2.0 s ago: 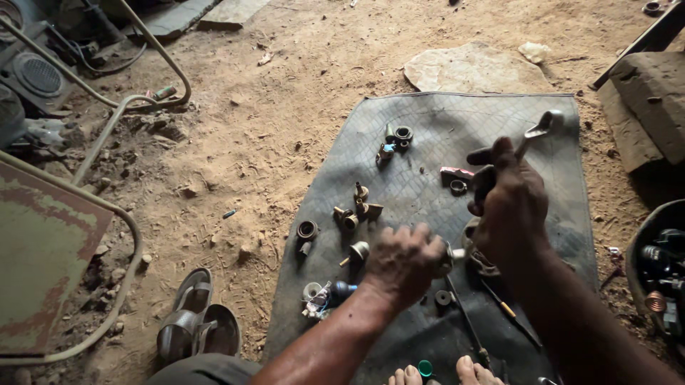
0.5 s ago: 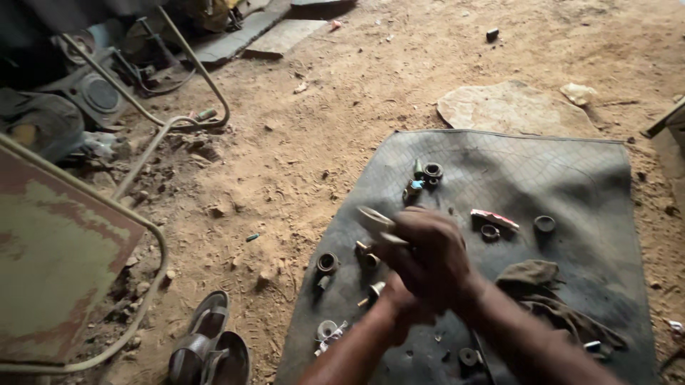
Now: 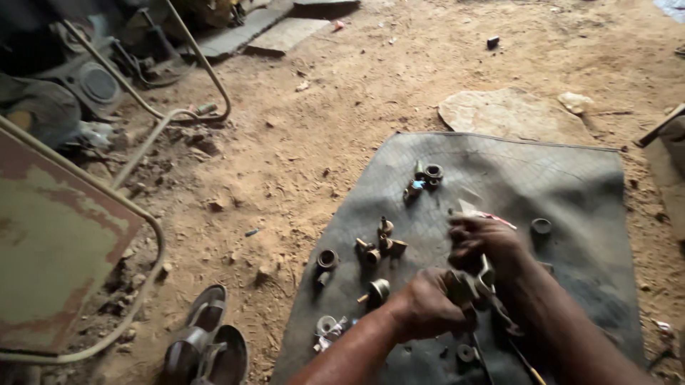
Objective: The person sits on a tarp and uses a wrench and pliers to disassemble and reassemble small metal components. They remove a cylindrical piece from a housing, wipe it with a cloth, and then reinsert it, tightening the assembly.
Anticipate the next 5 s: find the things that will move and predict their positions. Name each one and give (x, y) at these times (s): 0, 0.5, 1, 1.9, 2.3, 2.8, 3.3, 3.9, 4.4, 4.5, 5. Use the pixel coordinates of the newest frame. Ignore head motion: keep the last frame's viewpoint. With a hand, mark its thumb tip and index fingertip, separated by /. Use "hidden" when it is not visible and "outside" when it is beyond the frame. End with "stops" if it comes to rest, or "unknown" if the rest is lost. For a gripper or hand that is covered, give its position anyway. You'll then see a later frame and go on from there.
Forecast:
long offset ring wrench: (478, 248) (507, 250) (441, 226) (424, 229) (462, 251) (541, 261) (520, 348) hidden hidden hidden (490, 375)
metal valve housing with brass nozzle: (458, 289) (421, 263) (457, 305) (423, 267) (454, 298) (404, 258) (428, 280) (439, 296) (405, 282) (394, 269) (389, 270)
blue-grey cylindrical cap with metal flange: hidden hidden hidden hidden (464, 299) (415, 257) (440, 279) (460, 302) (435, 297) (448, 296) (545, 345)
left hand: (473, 320)/(488, 303) (445, 275)/(439, 278) (461, 329)/(461, 325) (439, 278)/(433, 284) (461, 329)/(461, 324) (430, 272)/(426, 260) (445, 305)/(436, 288) (439, 273)/(438, 277) (399, 255)/(398, 269) (388, 248)/(386, 257) (383, 245)/(390, 255)
right hand: (461, 216)/(448, 215) (483, 235)/(458, 233) (436, 260)/(438, 253) (440, 224)/(425, 228) (469, 249)/(445, 260) (522, 239)/(501, 242) (500, 308)/(518, 311) (458, 299)/(453, 298) (420, 305)/(435, 296) (443, 292)/(447, 290) (521, 339)/(551, 321)

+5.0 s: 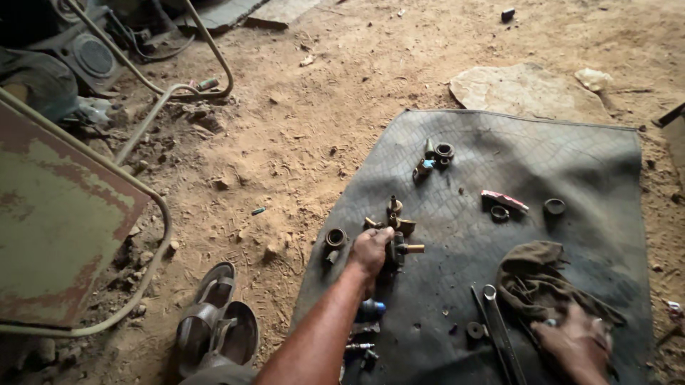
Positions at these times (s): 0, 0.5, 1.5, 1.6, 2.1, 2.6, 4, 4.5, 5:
long offset ring wrench: (505, 342) (505, 342) (505, 342) (505, 342) (505, 342) (512, 321) (552, 331) (517, 349) (526, 357)
metal valve housing with brass nozzle: (397, 249) (418, 276) (433, 288) (444, 283) (422, 273) (413, 287) (408, 269) (417, 272) (405, 275)
long thin screwdriver: (490, 334) (490, 334) (490, 334) (490, 334) (490, 334) (490, 334) (490, 334) (490, 334) (464, 307)
left hand: (392, 225)/(398, 234) (415, 250)/(424, 278) (437, 253)/(436, 294) (447, 256)/(438, 285) (415, 246)/(423, 273) (410, 261)/(404, 275) (399, 248)/(410, 263) (434, 294)/(423, 259) (417, 296)/(402, 265)
right hand: (526, 317)/(557, 300) (445, 287)/(443, 269) (440, 286)/(435, 286) (452, 278)/(446, 280) (495, 330)/(521, 335) (501, 316)/(510, 314) (536, 325)/(558, 316) (481, 352)/(497, 340) (471, 324)/(473, 318)

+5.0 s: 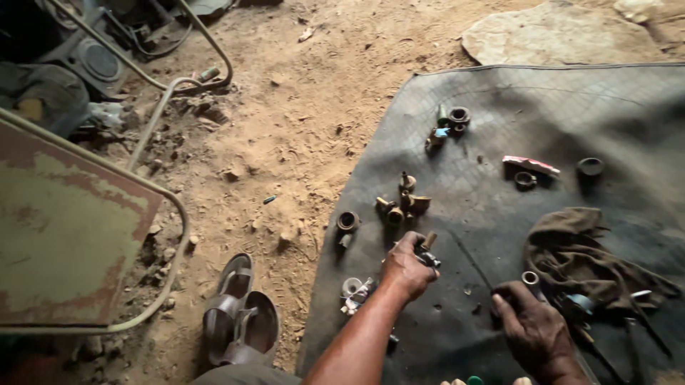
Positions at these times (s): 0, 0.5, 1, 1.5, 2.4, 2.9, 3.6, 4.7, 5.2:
long offset ring wrench: (559, 329) (559, 329) (559, 329) (559, 329) (563, 315) (515, 292) (496, 301) (482, 329) (495, 330)
metal valve housing with brass nozzle: (425, 252) (412, 244) (422, 253) (424, 242) (443, 269) (448, 272) (447, 271) (435, 276) (440, 272)
long thin screwdriver: (488, 284) (466, 298) (465, 313) (460, 303) (486, 336) (489, 336) (490, 338) (476, 334) (481, 336)
left hand: (439, 273)/(422, 242) (420, 261)/(406, 231) (423, 268)/(425, 240) (439, 264)/(421, 231) (457, 291)/(439, 267) (462, 294)/(443, 270) (466, 293)/(448, 268) (453, 300)/(438, 279) (454, 295)/(442, 274)
right hand: (500, 299)/(501, 292) (484, 320)/(489, 315) (477, 331)/(479, 321) (465, 316)/(473, 314) (552, 325)/(568, 308) (517, 311)/(513, 282) (505, 316)/(480, 282) (500, 361)/(505, 346) (509, 373)/(506, 339)

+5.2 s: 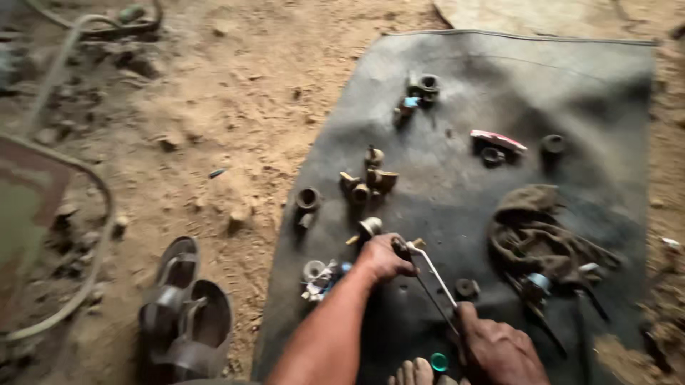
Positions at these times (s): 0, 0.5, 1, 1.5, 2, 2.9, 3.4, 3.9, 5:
long offset ring wrench: (455, 305) (455, 303) (483, 290) (480, 266) (467, 275) (490, 288) (449, 291) (453, 279) (486, 274)
metal valve housing with brass nozzle: (402, 248) (406, 254) (418, 246) (420, 245) (417, 244) hidden hidden hidden (440, 242)
long thin screwdriver: (440, 308) (436, 306) (448, 308) (450, 308) (445, 305) (449, 302) (441, 304) (436, 291) (459, 301)
left hand: (416, 271)/(404, 250) (418, 270)/(408, 245) (429, 270)/(412, 250) (436, 272)/(417, 251) (439, 239)/(420, 259) (444, 237)/(415, 251) (435, 244)/(409, 253) (424, 215)/(419, 236) (428, 219)/(431, 231)
right hand: (464, 342)/(462, 309) (466, 323)/(460, 287) (497, 329)/(484, 286) (517, 303)/(511, 292) (483, 301)/(491, 296) (470, 285)/(482, 254) (443, 327)/(448, 281) (462, 297)/(450, 257) (488, 293)/(481, 258)

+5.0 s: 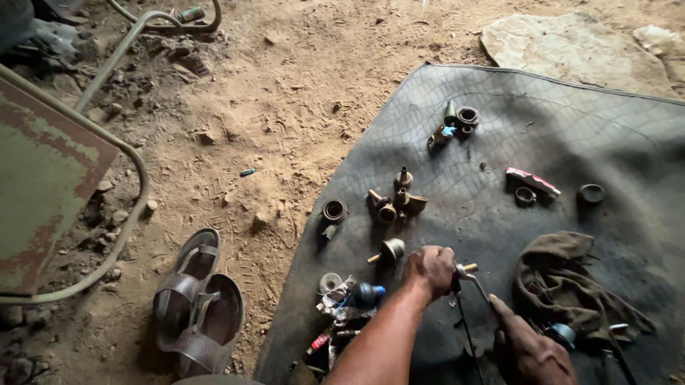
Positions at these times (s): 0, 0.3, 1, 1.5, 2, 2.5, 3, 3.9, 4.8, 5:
long offset ring wrench: (500, 314) (494, 318) (525, 307) (525, 306) (515, 269) (510, 295) (484, 326) (492, 312) (540, 308) (555, 302)
metal valve housing with brass nozzle: (456, 274) (457, 273) (452, 274) (458, 272) (457, 271) (447, 273) (449, 266) (453, 268) (469, 268) (477, 266)
long thin screwdriver: (469, 337) (468, 334) (467, 335) (472, 337) (470, 336) (460, 339) (458, 333) (466, 330) (479, 336) (485, 337)
left hand: (447, 248)/(447, 261) (447, 261)/(444, 269) (449, 252)/(447, 258) (452, 256)/(452, 257) (463, 249)/(453, 261) (453, 251)/(442, 262) (455, 244)/(445, 259) (465, 294)/(453, 272) (474, 298)/(466, 278) (482, 299)/(473, 264)
right hand: (499, 334)/(496, 296) (493, 334)/(493, 304) (512, 325)/(519, 301) (522, 312)/(521, 288) (507, 285)/(513, 282) (488, 309)/(493, 305) (493, 352)/(490, 307) (485, 310)/(490, 297) (528, 295)/(530, 291) (527, 301)/(530, 300)

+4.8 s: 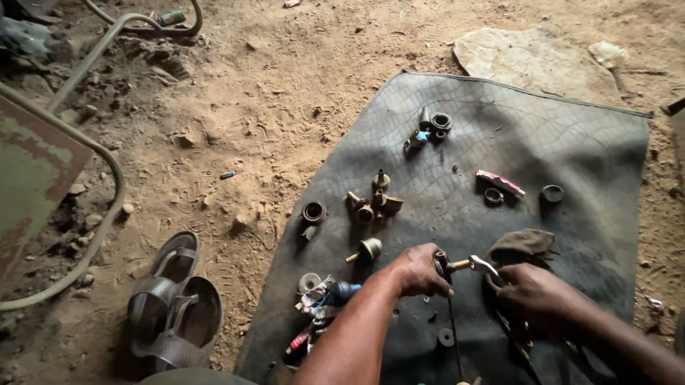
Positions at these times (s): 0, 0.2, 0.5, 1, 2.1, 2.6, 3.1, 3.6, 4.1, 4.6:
long offset ring wrench: (511, 304) (523, 297) (534, 278) (513, 276) (463, 317) (475, 312) (473, 314) (478, 311) (497, 313) (497, 264)
metal valve housing with brass nozzle: (444, 266) (451, 265) (455, 267) (452, 268) (425, 266) (432, 267) (429, 266) (430, 267) stops
long thin screwdriver: (454, 332) (460, 332) (461, 334) (458, 333) (439, 329) (445, 331) (442, 331) (443, 332) stops
left hand: (449, 295)/(442, 277) (457, 296)/(449, 263) (459, 296)/(450, 272) (455, 294)/(445, 276) (435, 291)/(421, 276) (440, 290)/(426, 275) (438, 289)/(422, 273) (439, 290)/(425, 272) (443, 289)/(429, 274) (444, 291)/(433, 278)
right hand: (500, 291)/(501, 288) (498, 297)/(501, 296) (498, 284)/(498, 281) (496, 290)/(492, 289) (455, 319)/(461, 287) (469, 310)/(462, 274) (466, 307)/(463, 291) (471, 304)/(467, 280) (476, 296)/(474, 280) (468, 281)/(477, 279)

